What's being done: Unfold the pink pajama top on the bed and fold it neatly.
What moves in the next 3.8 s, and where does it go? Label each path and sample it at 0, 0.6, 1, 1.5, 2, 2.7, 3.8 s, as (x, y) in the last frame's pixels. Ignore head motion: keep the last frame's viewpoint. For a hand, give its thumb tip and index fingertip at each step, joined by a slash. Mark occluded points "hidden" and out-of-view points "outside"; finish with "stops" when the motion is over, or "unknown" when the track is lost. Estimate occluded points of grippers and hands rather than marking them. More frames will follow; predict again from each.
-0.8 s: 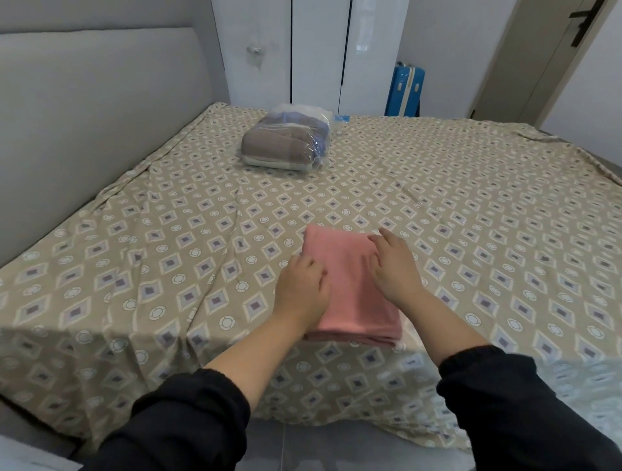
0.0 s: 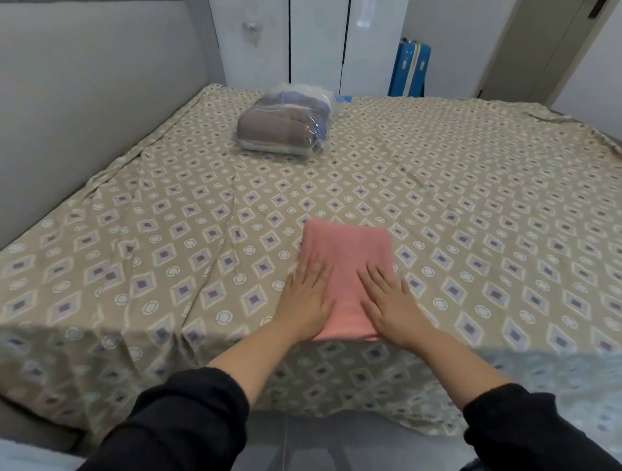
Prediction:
folded pink pajama top: (346, 279) (347, 277) (347, 264) (357, 244) (360, 150) outside outside
left hand: (332, 292)/(325, 255) (315, 303)/(314, 302) (318, 276)/(285, 256) (331, 225)/(331, 229) (338, 125)/(340, 129) outside outside
right hand: (361, 297)/(360, 266) (337, 341)/(347, 284) (362, 301)/(353, 299) (367, 229)/(365, 235) (377, 135)/(377, 141) outside outside

